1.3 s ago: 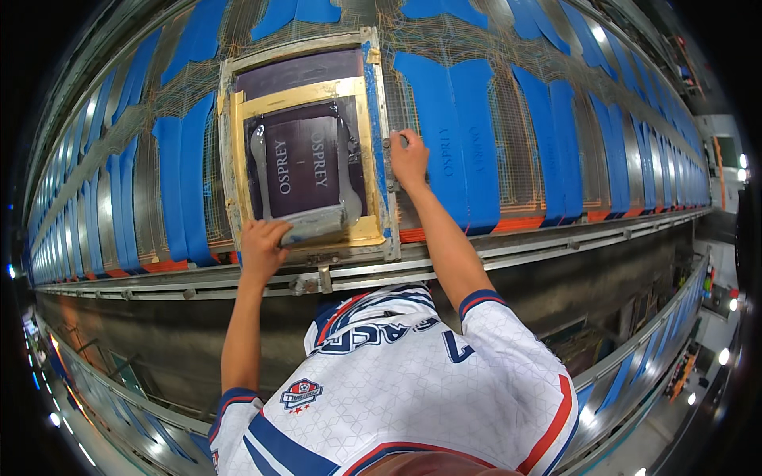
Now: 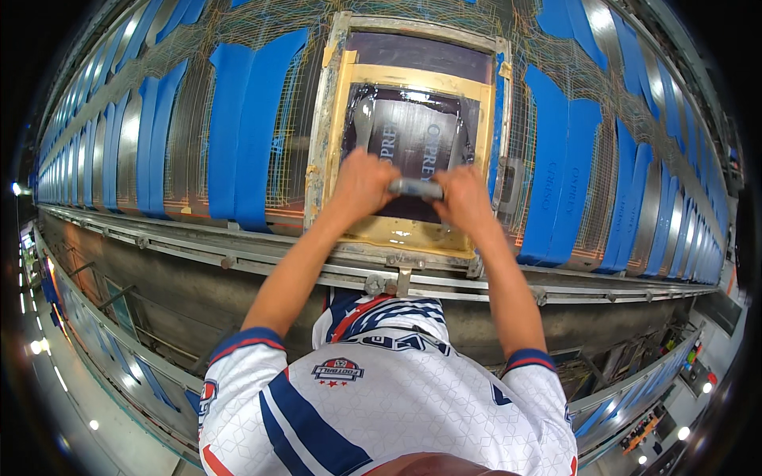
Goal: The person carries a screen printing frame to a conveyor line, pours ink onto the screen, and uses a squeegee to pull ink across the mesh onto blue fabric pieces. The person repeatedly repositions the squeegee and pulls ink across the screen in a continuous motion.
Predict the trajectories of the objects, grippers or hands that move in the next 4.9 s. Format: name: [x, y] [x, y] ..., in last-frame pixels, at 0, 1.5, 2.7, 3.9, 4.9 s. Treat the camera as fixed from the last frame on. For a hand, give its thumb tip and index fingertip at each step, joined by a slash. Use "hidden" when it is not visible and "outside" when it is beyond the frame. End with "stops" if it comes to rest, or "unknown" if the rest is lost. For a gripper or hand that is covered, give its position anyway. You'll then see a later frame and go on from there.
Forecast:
gray squeegee: [414, 188] [402, 208] [382, 205] [421, 92] [421, 94]
left hand: [393, 188]/[394, 176] [371, 220]/[386, 200] [359, 199]/[342, 194] [400, 98]/[400, 82] [399, 102]/[395, 90]
right hand: [434, 194]/[436, 178] [502, 146]/[501, 150] [503, 146]/[504, 148] [436, 105]/[448, 95] [441, 110]/[449, 99]

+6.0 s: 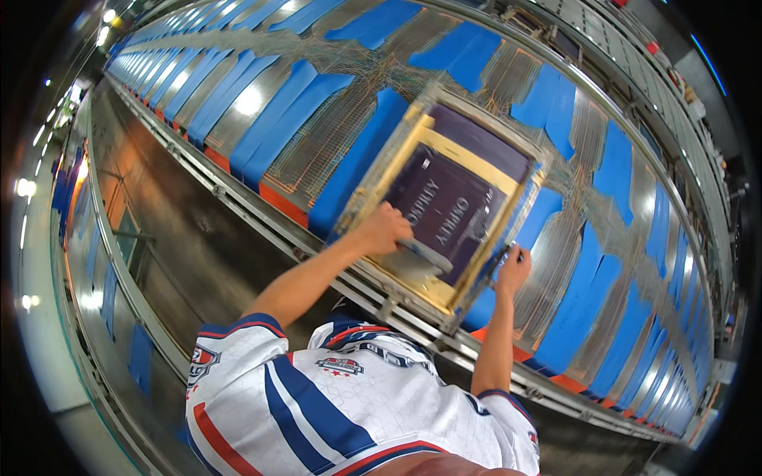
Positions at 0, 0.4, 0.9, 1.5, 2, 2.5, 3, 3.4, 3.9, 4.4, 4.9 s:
screen printing frame with OSPREY stencil: [443, 205] [384, 175] [383, 178] [382, 172] [382, 172] [382, 172] [391, 184] [359, 155] [301, 133] [290, 126] [290, 126]
gray squeegee: [419, 250] [336, 236] [388, 165] [391, 166] [398, 157] [388, 177] [366, 222] [320, 191] [251, 181] [296, 114] [284, 138]
left hand: [397, 250]/[405, 242] [310, 231]/[325, 223] [364, 165]/[372, 160] [373, 164]/[373, 157] [379, 159]/[378, 149] [372, 177]/[369, 168] [341, 218]/[349, 209] [301, 191]/[310, 181] [234, 179]/[241, 171] [281, 114]/[286, 108] [272, 138]/[273, 131]
right hand: [517, 244]/[515, 249] [463, 203]/[463, 210] [455, 203]/[462, 208] [403, 180]/[409, 173] [408, 171]/[414, 164] [397, 190]/[404, 183] [466, 210]/[473, 217] [429, 181]/[431, 187] [353, 141]/[354, 151] [305, 106]/[317, 109] [294, 148]/[299, 142]

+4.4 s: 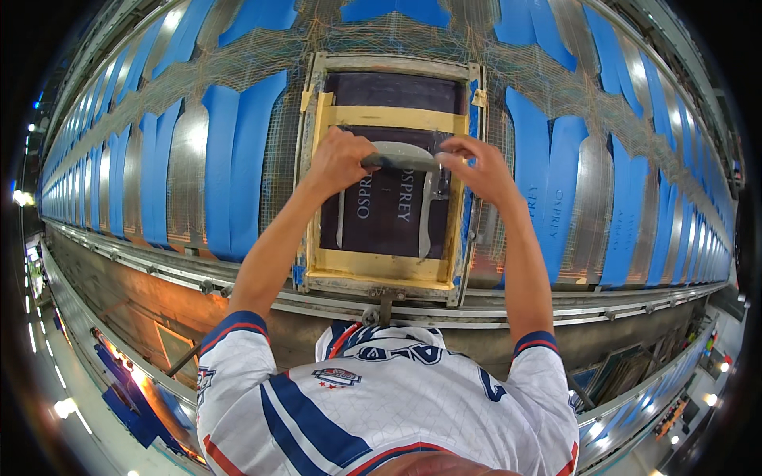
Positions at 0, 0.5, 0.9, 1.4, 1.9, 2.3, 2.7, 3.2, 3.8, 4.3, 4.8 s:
screen printing frame with OSPREY stencil: [391, 176] [391, 176] [391, 176] [391, 176] [403, 172] [358, 164] [248, 168] [252, 168] [240, 173] stops
gray squeegee: [399, 159] [394, 198] [397, 162] [401, 151] [408, 242] [363, 239] [240, 230] [239, 215] [247, 138] [245, 175] [247, 147]
left hand: [369, 166]/[375, 155] [372, 202]/[370, 193] [379, 171]/[370, 161] [384, 163]/[374, 154] [378, 242]/[380, 240] [335, 242]/[336, 235] [226, 238]/[223, 231] [220, 221]/[224, 213] [235, 149]/[233, 142] [232, 186]/[226, 177] [237, 157]/[231, 148]
right hand: [441, 157]/[446, 150] [418, 205]/[421, 195] [417, 176]/[424, 164] [419, 165]/[425, 154] [509, 181]/[514, 177] [469, 163]/[473, 168] [329, 151]/[337, 156] [329, 159]/[337, 165] [256, 151]/[266, 139] [259, 185]/[262, 171] [258, 159]/[264, 147]

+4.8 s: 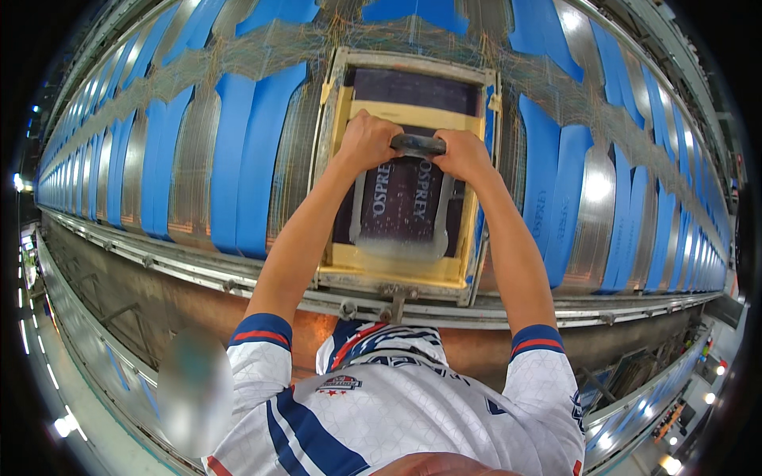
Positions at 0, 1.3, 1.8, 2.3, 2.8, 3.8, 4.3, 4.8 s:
screen printing frame with OSPREY stencil: [405, 174] [268, 159] [272, 163] [254, 161] [254, 161] [265, 165] [251, 155] [187, 160]
gray squeegee: [417, 145] [254, 227] [250, 219] [259, 119] [256, 214] [260, 222] [234, 223] [172, 230]
left hand: [399, 154]/[393, 143] [236, 233]/[234, 223] [231, 225]/[235, 221] [246, 130]/[242, 120] [242, 219]/[235, 209] [244, 232]/[243, 218] [220, 231]/[220, 219] [162, 241]/[161, 231]
right hand: [432, 162]/[437, 151] [352, 145]/[359, 153] [351, 157]/[357, 167] [268, 131]/[280, 114] [269, 222]/[272, 208] [338, 155]/[356, 148] [326, 144]/[337, 148] [230, 146]/[238, 151]

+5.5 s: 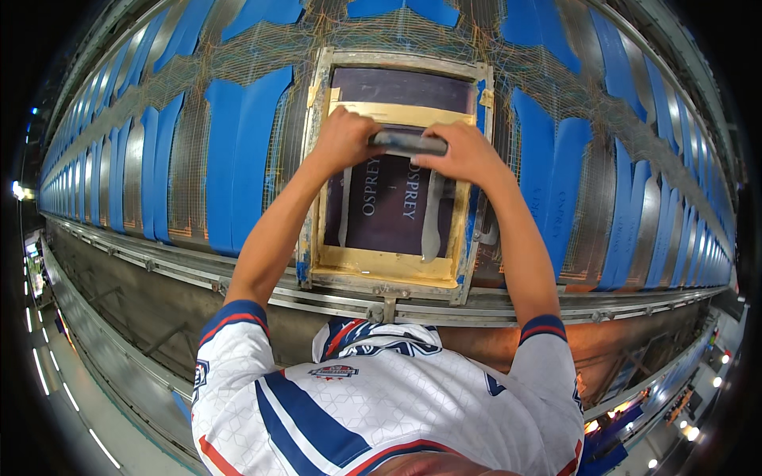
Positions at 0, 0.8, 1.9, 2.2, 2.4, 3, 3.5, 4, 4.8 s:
screen printing frame with OSPREY stencil: [398, 173] [398, 173] [399, 175] [341, 161] [272, 162] [271, 165] stops
gray squeegee: [405, 144] [411, 144] [397, 243] [335, 233] [259, 225] [250, 206] [255, 126] [254, 188] [249, 223]
left hand: [379, 155]/[374, 142] [388, 154]/[378, 142] [367, 247]/[371, 237] [311, 240]/[312, 228] [241, 232]/[240, 219] [231, 212]/[234, 203] [243, 138]/[243, 125] [239, 195]/[235, 188] [237, 229]/[233, 220]
right hand: [419, 160]/[428, 136] [428, 160]/[432, 143] [502, 169]/[506, 178] [441, 163]/[446, 166] [348, 149]/[356, 153] [335, 150]/[349, 153] [262, 138]/[275, 125] [265, 196]/[269, 182] [258, 232]/[260, 211]

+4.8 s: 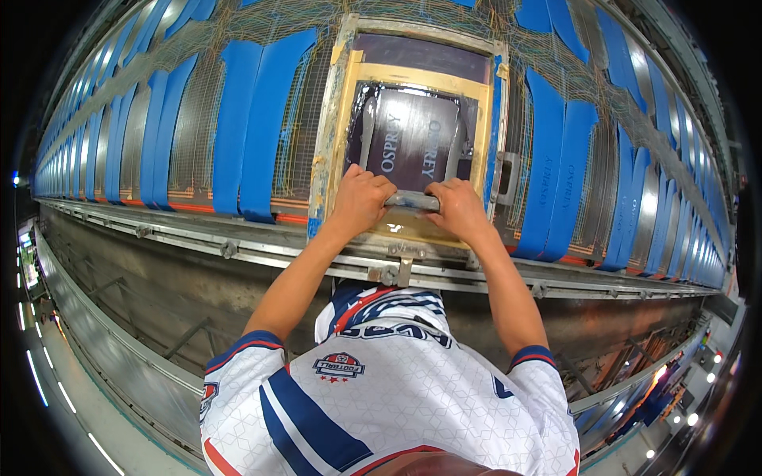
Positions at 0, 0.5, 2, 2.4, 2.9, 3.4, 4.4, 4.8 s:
screen printing frame with OSPREY stencil: [412, 143] [411, 141] [269, 123] [269, 123] [269, 123] [269, 123] [175, 126] [140, 143]
gray squeegee: [412, 201] [413, 204] [274, 82] [261, 186] [280, 81] [267, 179] [160, 175] [129, 182]
left hand: [390, 206]/[389, 196] [380, 212]/[387, 198] [257, 99]/[257, 88] [248, 187]/[245, 176] [265, 94]/[263, 81] [248, 193]/[247, 180] [153, 183]/[149, 173] [122, 186]/[119, 178]
right hand: [424, 212]/[428, 189] [514, 143]/[515, 149] [276, 95]/[294, 83] [282, 187]/[281, 173] [291, 91]/[302, 79] [291, 155]/[304, 140] [215, 99]/[224, 108] [160, 128]/[167, 132]

